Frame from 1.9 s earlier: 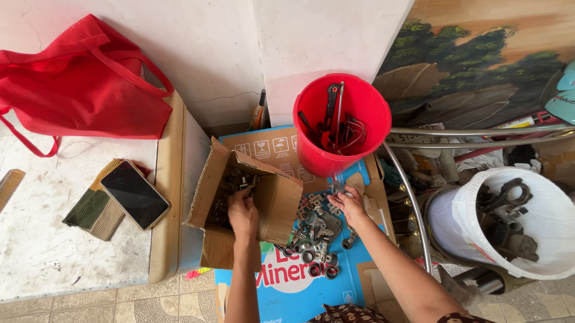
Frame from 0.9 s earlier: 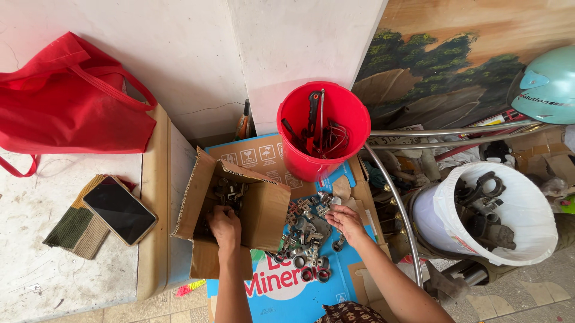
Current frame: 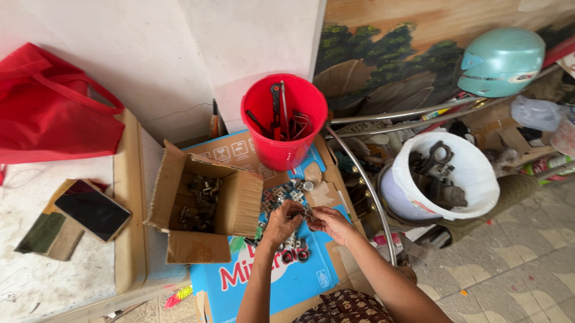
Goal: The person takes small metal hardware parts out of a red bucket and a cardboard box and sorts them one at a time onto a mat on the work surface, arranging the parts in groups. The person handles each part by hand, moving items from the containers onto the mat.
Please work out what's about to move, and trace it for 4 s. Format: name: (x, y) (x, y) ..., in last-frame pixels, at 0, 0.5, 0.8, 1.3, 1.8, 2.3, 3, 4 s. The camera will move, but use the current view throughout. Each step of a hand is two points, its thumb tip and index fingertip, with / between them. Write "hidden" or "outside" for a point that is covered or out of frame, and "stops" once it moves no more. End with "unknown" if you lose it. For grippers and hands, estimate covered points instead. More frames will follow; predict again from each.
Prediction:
metal lever with square bracket: (305, 214) (327, 217) (323, 210) (310, 214) hidden hidden (315, 215) (315, 215)
metal lever with square bracket: hidden hidden hidden hidden hidden hidden (253, 208) (326, 247)
left hand: (300, 217)/(299, 208) (292, 216)/(292, 208) (276, 219)/(276, 211) (247, 221)/(248, 213) (211, 212)/(210, 208) (214, 220)/(213, 217) (246, 194)/(245, 194) (282, 218)/(283, 214)
right hand: (315, 211)/(310, 211) (329, 217)/(328, 216) (323, 211)/(323, 206) (311, 217)/(307, 209) (303, 216)/(299, 209) (302, 220)/(299, 215) (291, 218)/(288, 213) (329, 240)/(327, 241)

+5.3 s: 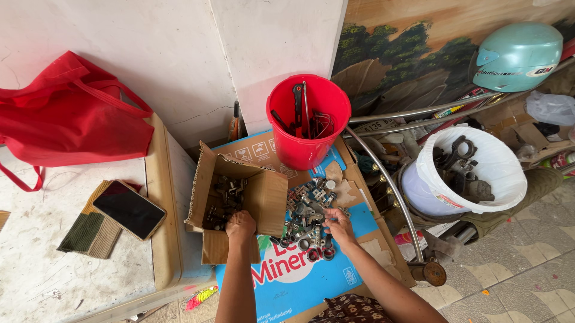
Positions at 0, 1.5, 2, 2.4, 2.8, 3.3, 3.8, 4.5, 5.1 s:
small metal hardware piece: (231, 217) (305, 212) (313, 213) hidden hidden hidden hidden hidden hidden
metal fitting with round end: hidden hidden hidden hidden hidden (248, 204) (286, 209) (310, 192) (314, 189)
left hand: (246, 219)/(245, 220) (299, 216)/(305, 211) (263, 201)/(269, 197) (229, 217)/(228, 212) (229, 219)/(228, 216) (238, 200)/(236, 197) (276, 205)/(275, 203) (228, 208)/(217, 199) (232, 204)/(214, 183)
right hand: (327, 219)/(324, 212) (315, 206)/(309, 204) (317, 212)/(313, 209) (313, 213)/(308, 210) (318, 211)/(313, 208) (311, 209)/(307, 207) (298, 208)/(294, 205) (312, 194)/(311, 188) (309, 200)/(308, 192)

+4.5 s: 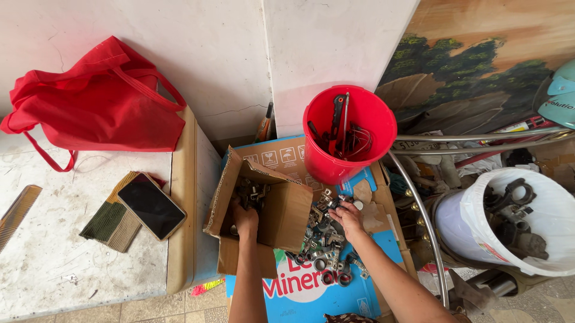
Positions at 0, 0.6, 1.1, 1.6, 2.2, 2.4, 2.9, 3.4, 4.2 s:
silver metal bracket fitting: hidden hidden (264, 202) (306, 205) (339, 215) (344, 202) (343, 208) (344, 195) (344, 195)
metal stem with silver plate: hidden hidden hidden hidden hidden hidden hidden (264, 194) (294, 187)
left hand: (248, 207)/(238, 196) (253, 203)/(237, 180) (259, 206)/(255, 189) (299, 214)/(296, 197) (307, 215)/(307, 208) (282, 212)/(284, 204) (245, 209)/(241, 197) (266, 204)/(262, 193) (286, 200)/(289, 194)
right hand: (336, 206)/(337, 200) (332, 212)/(333, 203) (326, 208)/(324, 202) (316, 214)/(311, 214) (345, 214)/(343, 210) (349, 204)/(346, 201) (348, 210)/(345, 198) (344, 217)/(342, 208) (340, 208)/(336, 206)

